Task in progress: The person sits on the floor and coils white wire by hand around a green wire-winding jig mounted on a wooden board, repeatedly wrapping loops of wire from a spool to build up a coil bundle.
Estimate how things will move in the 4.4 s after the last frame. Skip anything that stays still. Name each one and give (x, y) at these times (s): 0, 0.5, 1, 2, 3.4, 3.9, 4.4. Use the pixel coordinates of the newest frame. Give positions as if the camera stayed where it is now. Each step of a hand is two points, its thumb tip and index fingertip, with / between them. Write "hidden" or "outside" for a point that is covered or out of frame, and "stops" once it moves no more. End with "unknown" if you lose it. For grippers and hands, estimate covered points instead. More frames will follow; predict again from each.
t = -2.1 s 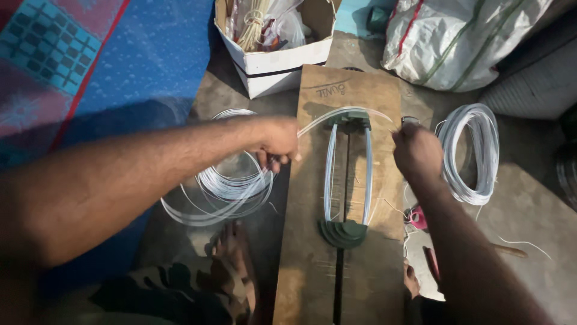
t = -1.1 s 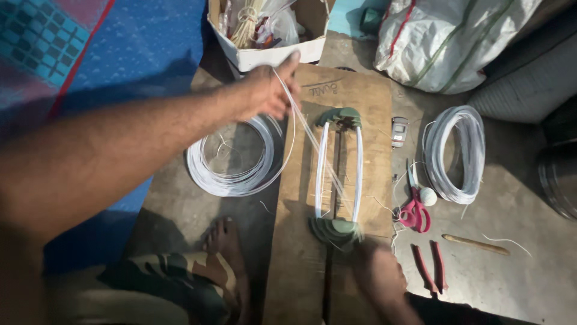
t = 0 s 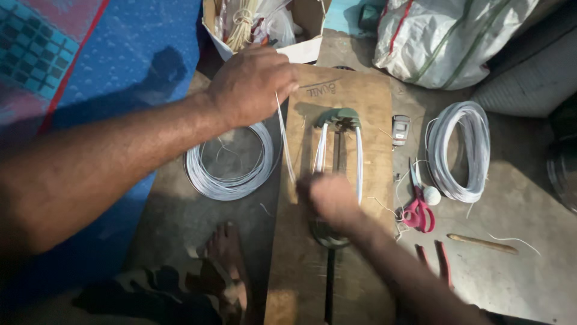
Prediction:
white wire strand: (286, 144) (358, 135) (331, 89) (361, 115) (355, 152) (325, 93) (288, 141)
left hand: (293, 90)/(289, 84) (308, 128)/(297, 149) (281, 94)/(279, 93) (303, 139)/(286, 149) (307, 132)/(287, 143) (266, 123)/(265, 121) (285, 81)/(285, 73)
right hand: (306, 197)/(304, 192) (375, 219)/(377, 227) (351, 105)/(357, 107) (387, 198)/(392, 202) (374, 218)/(378, 226) (350, 106)/(356, 113) (308, 209)/(307, 201)

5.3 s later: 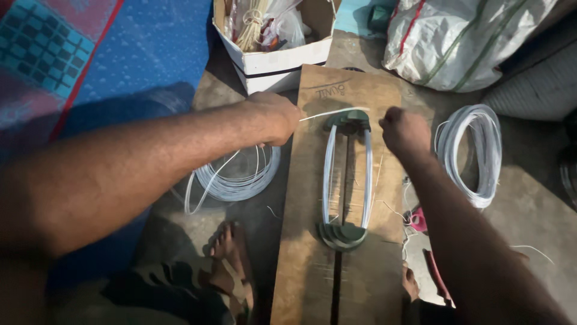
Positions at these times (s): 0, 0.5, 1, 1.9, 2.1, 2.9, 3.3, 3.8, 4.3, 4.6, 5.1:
white wire strand: (341, 110) (290, 119) (303, 193) (334, 105) (314, 104) (369, 144) (347, 92) (298, 126) (366, 132) (349, 104) (303, 112)
left hand: (267, 137)/(271, 136) (241, 146)/(234, 150) (318, 127)/(318, 123) (276, 145)/(278, 142) (265, 121)/(267, 118) (316, 126)/(300, 147) (287, 124)/(288, 122) (297, 79)/(294, 75) (314, 114)/(300, 138) (283, 121)/(285, 119) (289, 86)/(298, 74)
right hand: (379, 120)/(387, 121) (329, 112)/(329, 111) (316, 295)/(313, 274) (363, 105)/(363, 110) (337, 105)/(341, 101) (383, 237)/(384, 248) (381, 118)/(385, 122) (319, 178)/(321, 177) (387, 229)/(384, 236) (392, 140)/(397, 144) (314, 124)/(318, 121)

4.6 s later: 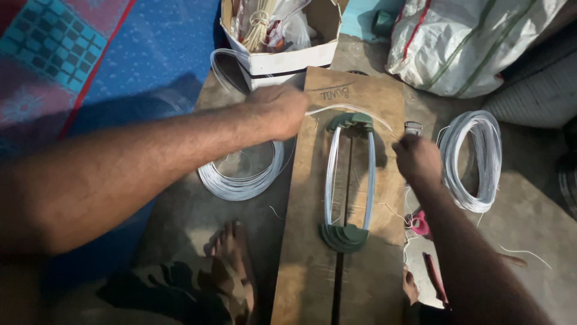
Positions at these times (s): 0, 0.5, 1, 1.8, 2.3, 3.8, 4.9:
white wire strand: (352, 107) (307, 113) (336, 159) (315, 101) (292, 170) (336, 144) (302, 112)
left hand: (286, 122)/(288, 120) (294, 88)/(303, 76) (319, 111)/(297, 129) (303, 77)/(305, 73) (307, 51)/(298, 70) (312, 71)/(302, 96) (279, 97)/(283, 91)
right hand: (393, 143)/(398, 148) (317, 126)/(321, 123) (358, 259)/(365, 261) (331, 110)/(340, 106) (332, 294)/(329, 271) (366, 264)/(372, 259) (303, 160)/(304, 151)

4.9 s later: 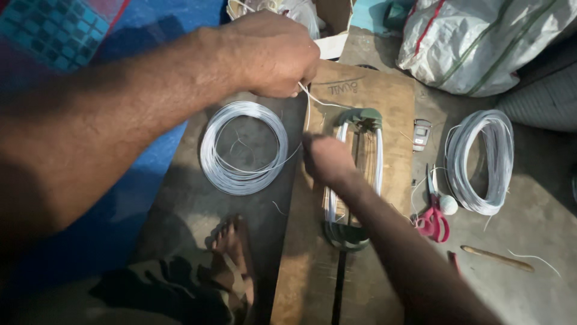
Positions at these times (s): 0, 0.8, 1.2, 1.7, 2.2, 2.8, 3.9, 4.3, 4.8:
white wire strand: (308, 107) (291, 163) (387, 118) (345, 91) (297, 137) (380, 113) (315, 178) (361, 138) (343, 96)
left hand: (285, 89)/(290, 84) (317, 60)/(308, 54) (322, 122)/(306, 139) (304, 85)/(308, 78) (322, 45)/(315, 41) (310, 139)/(292, 134) (345, 82)/(326, 102) (290, 155)/(281, 149) (305, 90)/(304, 89)
right hand: (307, 156)/(309, 146) (311, 278)/(309, 261) (404, 224)/(399, 231) (367, 115)/(375, 123) (323, 241)/(324, 238) (402, 197)/(404, 198) (332, 288)/(332, 269) (398, 181)/(405, 186) (354, 102)/(357, 103)

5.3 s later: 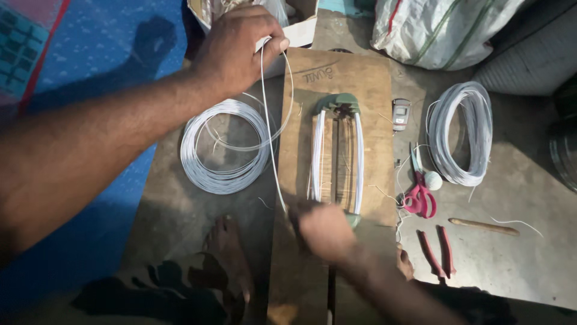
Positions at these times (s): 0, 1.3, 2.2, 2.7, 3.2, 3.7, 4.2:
white wire strand: (270, 135) (286, 87) (355, 107) (310, 83) (280, 158) (357, 122) (324, 78)
left hand: (281, 45)/(274, 44) (275, 53)/(277, 49) (283, 139)/(274, 139) (275, 77)/(272, 78) (293, 65)/(285, 63) (291, 136)/(273, 138) (283, 96)/(284, 96)
right hand: (307, 230)/(310, 228) (303, 113)/(311, 98) (397, 165)/(400, 170) (321, 90)/(334, 86) (303, 265)/(305, 246) (385, 190)/(388, 196) (337, 93)/(348, 97)

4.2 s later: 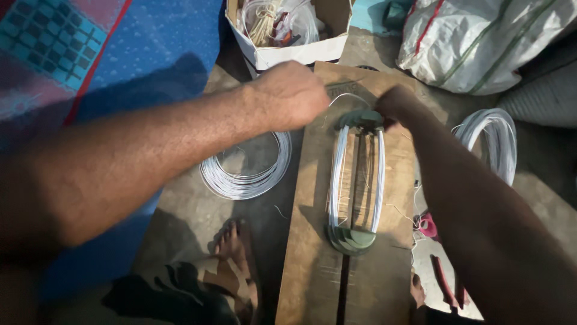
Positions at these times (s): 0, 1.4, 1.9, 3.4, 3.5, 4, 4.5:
white wire strand: (347, 94) (341, 118) (325, 93) (338, 101) (335, 97) (296, 144) (381, 133)
left hand: (306, 108)/(307, 108) (251, 151)/(255, 151) (293, 76)/(297, 72) (277, 120)/(275, 119) (281, 106)/(278, 107) (320, 54)/(308, 51) (322, 144)/(300, 152)
right hand: (358, 109)/(368, 113) (401, 135)/(410, 137) (344, 102)/(348, 98) (368, 113)/(372, 115) (359, 107)/(368, 107) (310, 258)/(310, 248) (394, 229)/(394, 230)

